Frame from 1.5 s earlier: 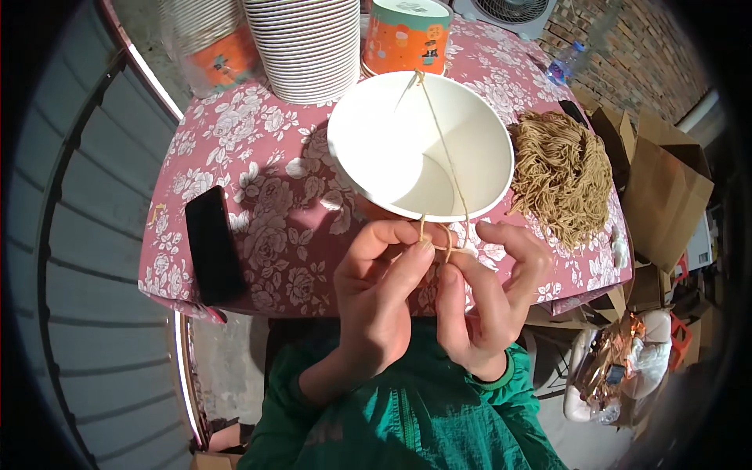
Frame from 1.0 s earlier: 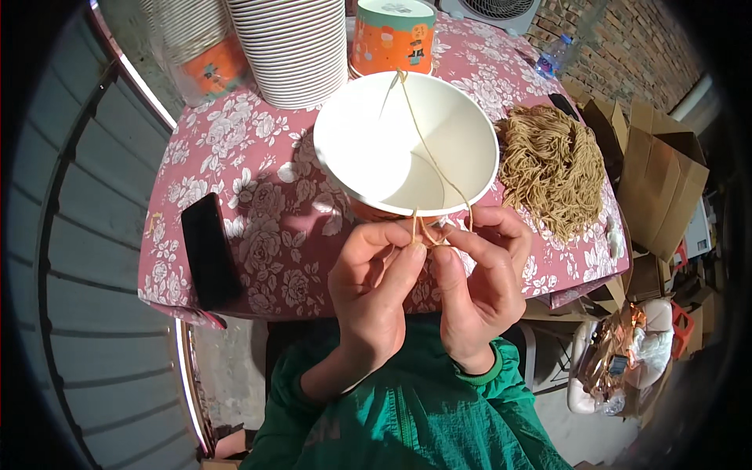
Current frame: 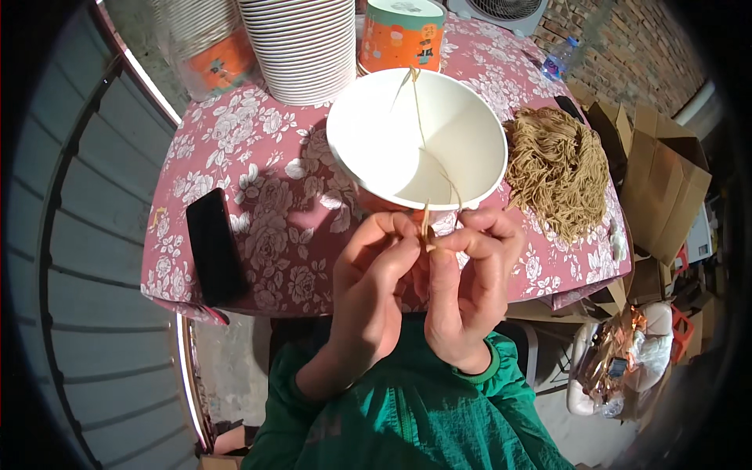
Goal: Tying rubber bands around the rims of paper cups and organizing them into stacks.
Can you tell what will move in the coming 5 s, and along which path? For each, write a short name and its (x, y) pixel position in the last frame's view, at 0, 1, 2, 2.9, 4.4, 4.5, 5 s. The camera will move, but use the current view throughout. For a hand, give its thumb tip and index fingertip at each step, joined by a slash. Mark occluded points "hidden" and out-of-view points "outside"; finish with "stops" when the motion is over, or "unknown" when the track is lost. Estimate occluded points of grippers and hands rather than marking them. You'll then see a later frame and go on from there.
orange Halloween paper bucket: (416, 143) (413, 148) (400, 145) (402, 143) (399, 134) stops
tan string handle: (435, 162) (419, 171) (406, 163) (407, 169) (405, 161) stops
left hand: (410, 242)/(414, 233) (418, 256)/(417, 249) (403, 245)/(397, 236) (404, 233)/(406, 226) (415, 218)/(419, 223) (419, 221)/(420, 222) (413, 228)/(412, 223)
right hand: (432, 248)/(441, 237) (428, 244)/(441, 234) (444, 230)/(457, 209) (436, 237)/(449, 226) (439, 222)/(445, 224) (436, 221)/(442, 222) (443, 224)/(448, 223)

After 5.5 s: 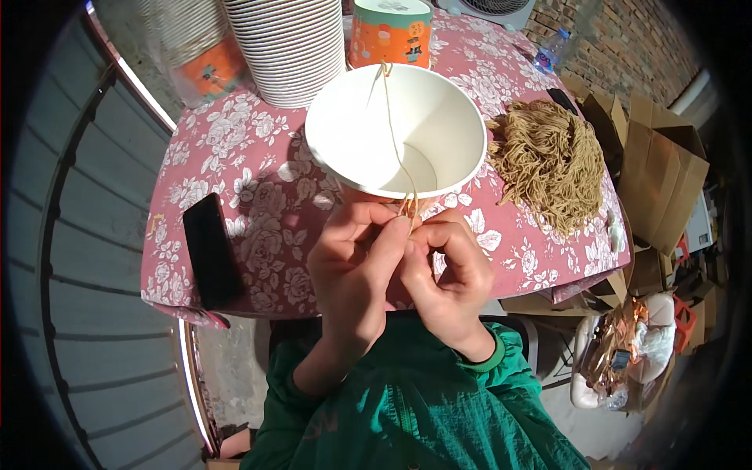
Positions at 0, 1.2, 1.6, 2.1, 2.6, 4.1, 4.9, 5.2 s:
orange Halloween paper bucket: (396, 136) (426, 133) (415, 133) (391, 129) (383, 120) (373, 123) stops
tan string handle: (398, 159) (464, 193) (450, 147) (432, 137) (422, 137) (381, 125) stops
left hand: (393, 221)/(397, 219) (383, 202)/(378, 201) (380, 226)/(390, 212) (384, 217)/(378, 210) (370, 206)/(369, 203) (357, 225)/(341, 213) stops
right hand: (407, 247)/(412, 243) (437, 234)/(448, 209) (410, 229)/(415, 208) (398, 202)/(411, 190) (385, 209)/(400, 200) (366, 206)/(369, 192) (372, 213)/(375, 201) (370, 213)/(374, 196)

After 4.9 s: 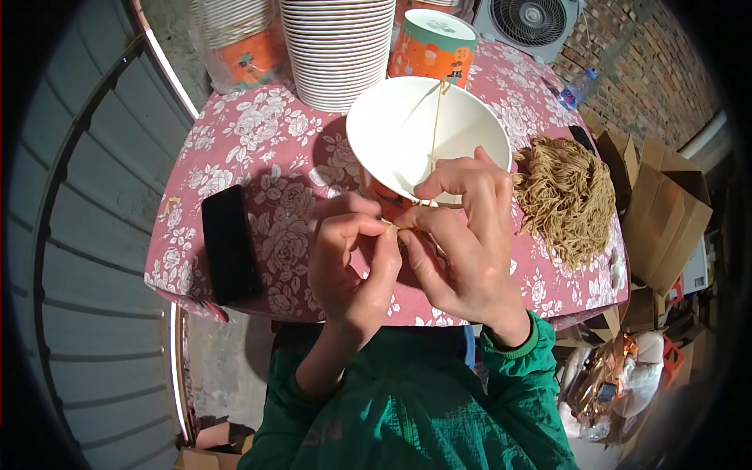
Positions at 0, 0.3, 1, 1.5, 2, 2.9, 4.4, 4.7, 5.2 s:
orange Halloween paper bucket: (425, 143) (425, 144) (433, 150) stops
tan string handle: (434, 147) (434, 147) (437, 175) (440, 182) (442, 176) (439, 177) (416, 172) (413, 173) (417, 178)
left hand: (390, 234)/(377, 225) (393, 237)/(384, 228) (407, 255)/(389, 224) (409, 251)/(411, 236) (430, 224)/(427, 215) (410, 220)/(415, 213) (377, 200)/(380, 197) (388, 196)/(387, 198) (390, 200)/(391, 204)
right hand: (413, 230)/(421, 219) (411, 229)/(420, 214) (432, 253)/(440, 241) (441, 256)/(457, 243) (442, 254)/(450, 243) (418, 247)/(411, 225) (396, 254)/(399, 253) (394, 268)/(398, 266) (393, 283)/(398, 280)

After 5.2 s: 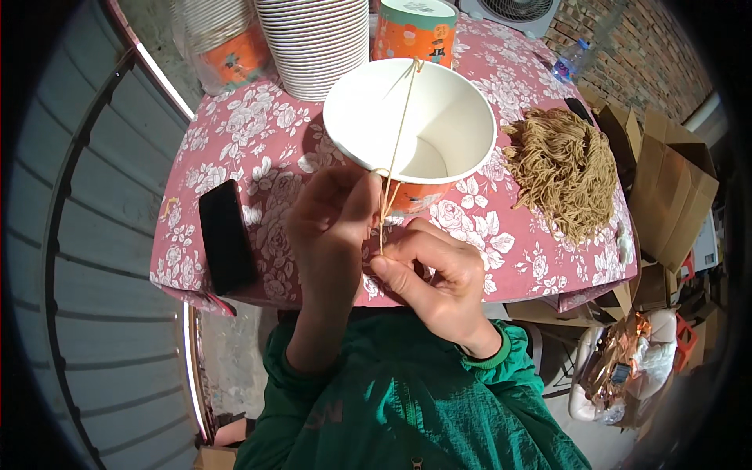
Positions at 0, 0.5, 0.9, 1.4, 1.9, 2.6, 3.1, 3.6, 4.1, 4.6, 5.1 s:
orange Halloween paper bucket: (410, 129) (412, 127) (406, 114) (426, 148) (419, 163) (412, 163) (448, 170) (472, 210) (476, 230) (459, 186) (445, 6)
tan string handle: (394, 155) (399, 139) (421, 95) (433, 171) (418, 187) (417, 189) (443, 150) (417, 145) (427, 164) hidden hidden
left hand: (369, 180)/(371, 184) (365, 224)/(347, 206) (393, 199)/(389, 186) (384, 207)/(385, 195) (365, 210)/(354, 199) (361, 202)/(363, 178) (397, 218)/(342, 148) (394, 199)/(385, 155) (384, 196)/(397, 170) (343, 222)/(349, 212) (348, 232)/(348, 222)
right hand: (379, 262)/(383, 259) (483, 205)/(481, 177) (423, 178)/(393, 146) (461, 162)/(462, 147) (451, 182)/(446, 168) (452, 172)/(424, 168) (477, 126)/(465, 117) (443, 104)/(442, 99) (522, 329)/(550, 278) (553, 178)/(540, 164) (490, 28)/(476, 21)

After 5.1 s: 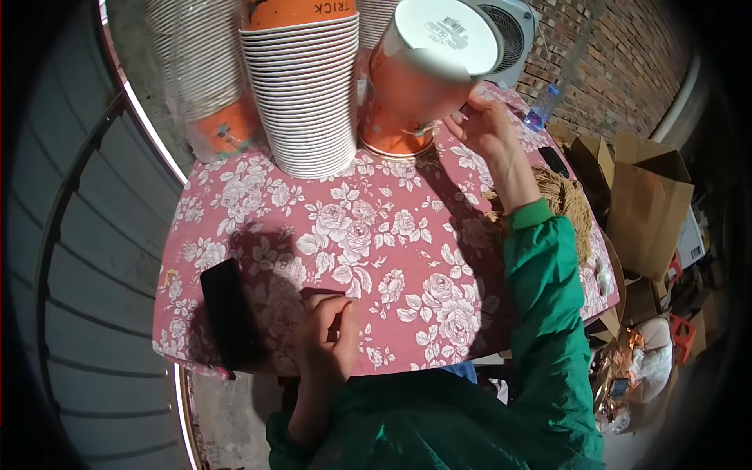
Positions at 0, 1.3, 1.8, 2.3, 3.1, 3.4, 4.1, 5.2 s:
orange Halloween paper bucket: (425, 73) (402, 98) stops
crumpled white tissue: (605, 282) (605, 282) (604, 281) (603, 280) (565, 333) (539, 348) (529, 357) (601, 296)
left hand: (349, 309)/(349, 301) (338, 316)/(341, 315) (344, 313)/(347, 311) (345, 313)/(349, 310) (529, 363)/(552, 325) (518, 365)/(540, 332) (509, 357)/(518, 349) (384, 362)/(378, 358)
right hand: (468, 94)/(455, 88) (418, 228)/(414, 199) (580, 251)/(581, 250) (616, 274)/(620, 271) (585, 342)/(587, 322) (557, 346)/(564, 333) (528, 368)/(540, 350) (578, 255)/(581, 255)

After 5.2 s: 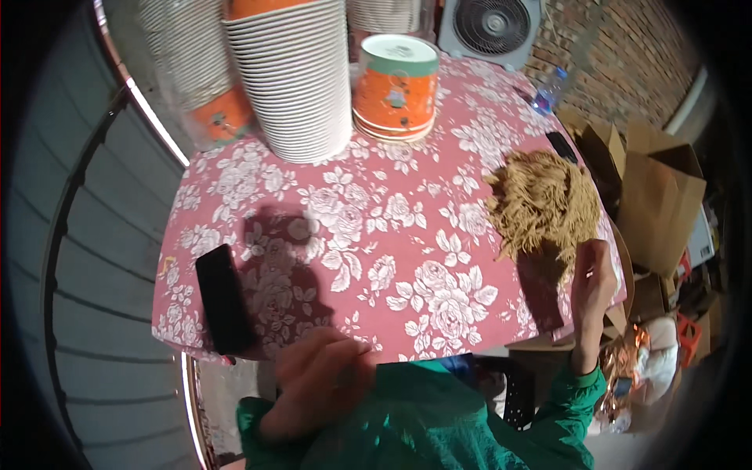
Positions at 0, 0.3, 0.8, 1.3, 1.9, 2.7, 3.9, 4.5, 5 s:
crumpled white tissue: (602, 290) (613, 278) stops
orange Halloween paper bucket: (268, 7) (268, 7) outside outside outside hidden (377, 181) (351, 189) (351, 189)
left hand: (369, 351)/(362, 346) (139, 196)/(130, 176) outside outside outside unknown
right hand: (584, 247)/(588, 247) (528, 239)/(538, 254) (491, 298)/(498, 302) (485, 302)/(493, 303) (316, 58)/(313, 0) (319, 63)/(322, 9) (431, 263)/(442, 240) (402, 291)/(400, 246) (541, 276)/(544, 268)

